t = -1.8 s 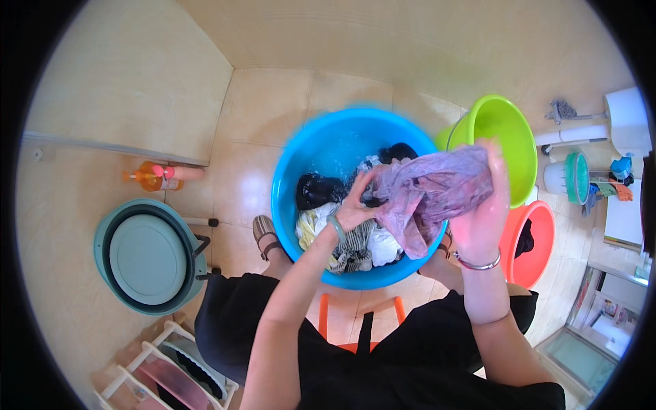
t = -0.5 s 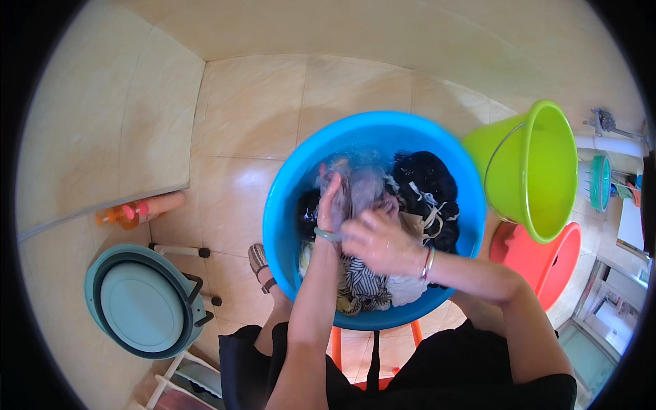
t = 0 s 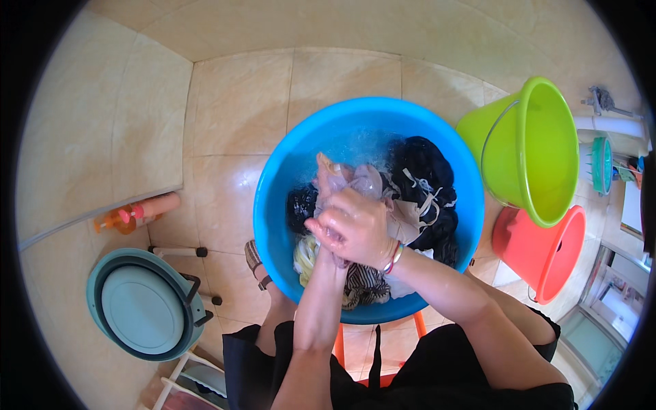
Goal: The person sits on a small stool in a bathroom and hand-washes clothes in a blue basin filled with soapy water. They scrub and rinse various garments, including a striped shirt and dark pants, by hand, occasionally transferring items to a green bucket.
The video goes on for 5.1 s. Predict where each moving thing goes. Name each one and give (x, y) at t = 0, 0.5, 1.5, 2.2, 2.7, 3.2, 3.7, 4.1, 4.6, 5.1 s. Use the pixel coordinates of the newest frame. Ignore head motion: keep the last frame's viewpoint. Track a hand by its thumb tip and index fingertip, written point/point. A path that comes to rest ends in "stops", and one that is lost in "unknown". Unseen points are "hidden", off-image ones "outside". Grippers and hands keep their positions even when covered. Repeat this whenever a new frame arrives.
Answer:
lilac garment: (357, 187) (344, 168) (358, 195) (332, 168) (333, 183) (360, 202) (349, 195) (342, 185) (357, 198) (342, 210)
left hand: (330, 169)/(337, 155) (315, 175)/(306, 169) (330, 165)/(338, 157) (329, 191)/(294, 171) (308, 164)/(334, 153) (328, 167)/(351, 171) (316, 183)/(326, 177) (334, 186)/(317, 179) (328, 176)/(348, 164) (325, 182)/(337, 184)
right hand: (312, 228)/(330, 226) (360, 159)/(365, 136) (309, 252)/(320, 243) (354, 172)/(352, 144) (345, 202)/(340, 198) (313, 253)/(326, 249) (352, 156)/(358, 152) (343, 175)/(345, 160) (333, 270)/(333, 265) (325, 195)/(332, 194)

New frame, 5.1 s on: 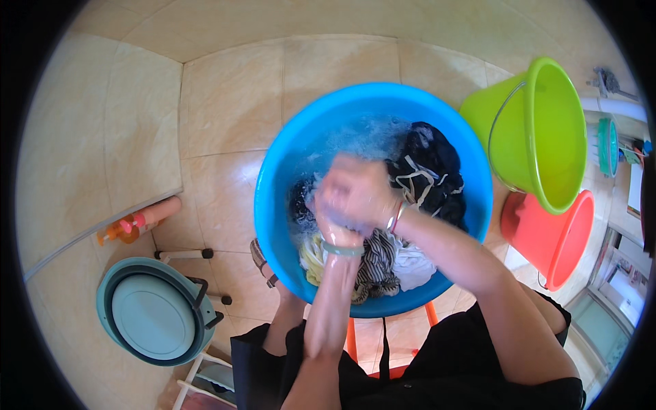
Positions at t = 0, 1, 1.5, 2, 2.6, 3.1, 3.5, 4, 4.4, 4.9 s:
lilac garment: (346, 205) (353, 190) (339, 208) (329, 171) (356, 189) (360, 198) (328, 173) (345, 197) (343, 191) (327, 174)
left hand: (327, 176)/(340, 177) (335, 167)/(344, 146) (329, 179)/(341, 165) (318, 176)/(315, 174) (329, 166)/(355, 151) (325, 185)/(334, 173) (313, 183)/(310, 173) (322, 168)/(342, 154) (332, 178)/(342, 167) (306, 181)/(307, 170)
right hand: (328, 190)/(334, 189) (343, 270)/(344, 262) (323, 202)/(336, 200) (353, 178)/(347, 155) (331, 274)/(337, 260) (346, 155)/(351, 152) (357, 173)/(347, 155) (347, 270)/(345, 260) (318, 247)/(324, 241) (349, 161)/(347, 133)

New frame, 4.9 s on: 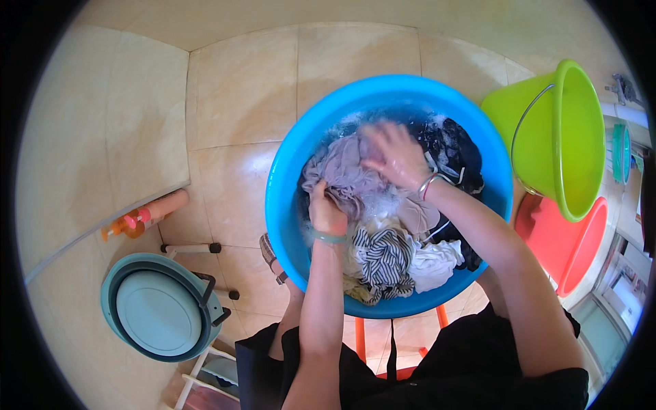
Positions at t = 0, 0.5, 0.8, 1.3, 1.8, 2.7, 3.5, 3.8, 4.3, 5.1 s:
lilac garment: (345, 169) (358, 185) (378, 193) (351, 208) (352, 173) (424, 252) (354, 149) (364, 160) (376, 176) (444, 275)
left hand: (323, 176)/(325, 163) (334, 155)/(355, 136) (345, 161)/(364, 145) (336, 174)/(351, 167) (326, 179)/(318, 162) (374, 226)/(401, 212) (361, 174)/(356, 157) (355, 194)/(350, 169) (335, 186)/(346, 165) (416, 258)/(445, 241)
right hand: (369, 156)/(368, 127) (366, 233)/(360, 228) (350, 262)/(346, 255) (336, 220)/(348, 213) (365, 163)/(365, 135) (374, 316)/(386, 313) (370, 164)/(369, 137) (371, 158)/(363, 138) (382, 201)/(394, 186) (473, 235)/(443, 211)

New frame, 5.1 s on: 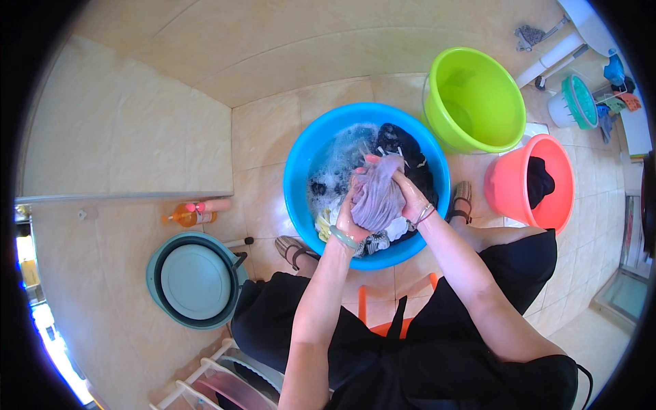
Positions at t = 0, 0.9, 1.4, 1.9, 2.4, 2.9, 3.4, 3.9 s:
lilac garment: (377, 193) (373, 202) (362, 206) (370, 214) (376, 186) (446, 122) (477, 119) (464, 131)
black and white striped garment: (374, 242) (374, 242) (374, 242) (374, 242) (374, 242) (374, 242) (374, 242) (355, 208)
left hand: (352, 180)/(373, 173) (388, 201)/(379, 202) (398, 257)/(415, 249) (402, 244)/(410, 239) (397, 223)/(407, 218) (427, 112)/(410, 102) (412, 206)/(405, 197) (384, 214)/(378, 211)
right hand: (388, 166)/(371, 161) (385, 150)/(376, 158) (328, 167)/(345, 196) (324, 194)/(361, 212) (356, 149)/(363, 175) (478, 99)/(460, 102) (501, 124)/(480, 124) (423, 174)/(415, 169)

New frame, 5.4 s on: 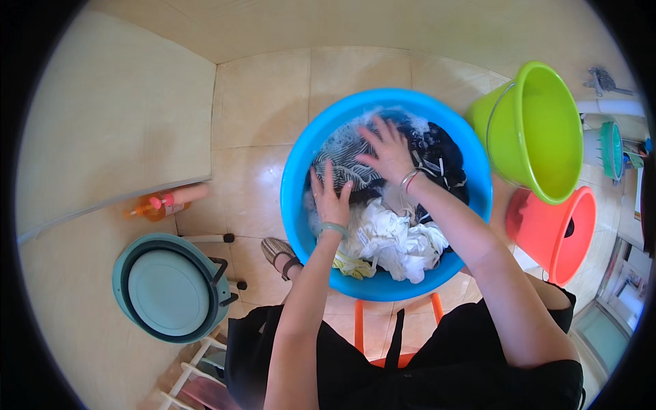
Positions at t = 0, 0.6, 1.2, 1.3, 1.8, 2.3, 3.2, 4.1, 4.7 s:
black and white striped garment: (346, 164) (356, 164) (352, 191) (346, 185) (346, 164) (373, 172) (346, 157) (382, 177) (335, 160)
left hand: (345, 184)/(330, 162) (323, 146)/(349, 137) (326, 173)/(342, 166) (329, 177)/(343, 169) (329, 176)/(324, 168) (333, 159)/(361, 146) (317, 177)/(322, 173) (337, 170)/(360, 159) (317, 187)/(322, 175)
right hand: (366, 155)/(363, 129) (344, 216)/(345, 200) (335, 190)/(345, 190) (342, 174)/(348, 175) (367, 163)/(360, 148) (347, 265)/(348, 250) (363, 157)/(365, 133) (339, 217)/(351, 214) (361, 155)/(364, 138)

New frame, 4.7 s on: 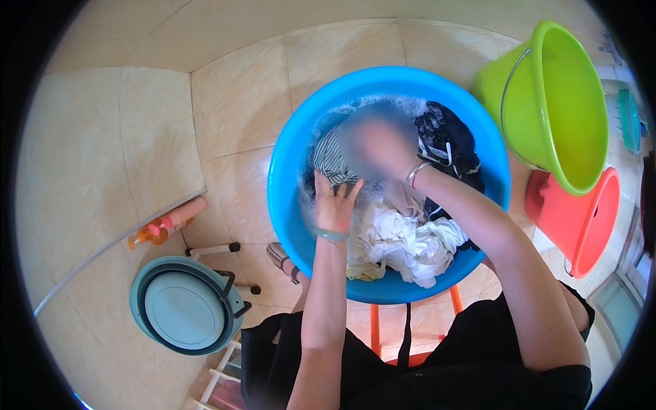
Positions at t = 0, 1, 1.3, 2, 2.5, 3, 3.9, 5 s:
black and white striped garment: (334, 157) (353, 218) (375, 170) (355, 176) (351, 215) (357, 150) (364, 195) (352, 159)
left hand: (323, 181)/(328, 168) (340, 172)/(360, 162) (336, 172)/(351, 160) (324, 153)/(362, 147) (344, 171)/(364, 163) (328, 178)/(328, 171) (332, 153)/(364, 148) (321, 156)/(339, 144)
right hand: (367, 144)/(369, 124) (342, 215)/(354, 215) (390, 129)/(395, 128) (357, 245)/(358, 238) (344, 204)/(354, 203) (392, 153)/(396, 138) (341, 256)/(340, 242) (359, 154)/(356, 138)

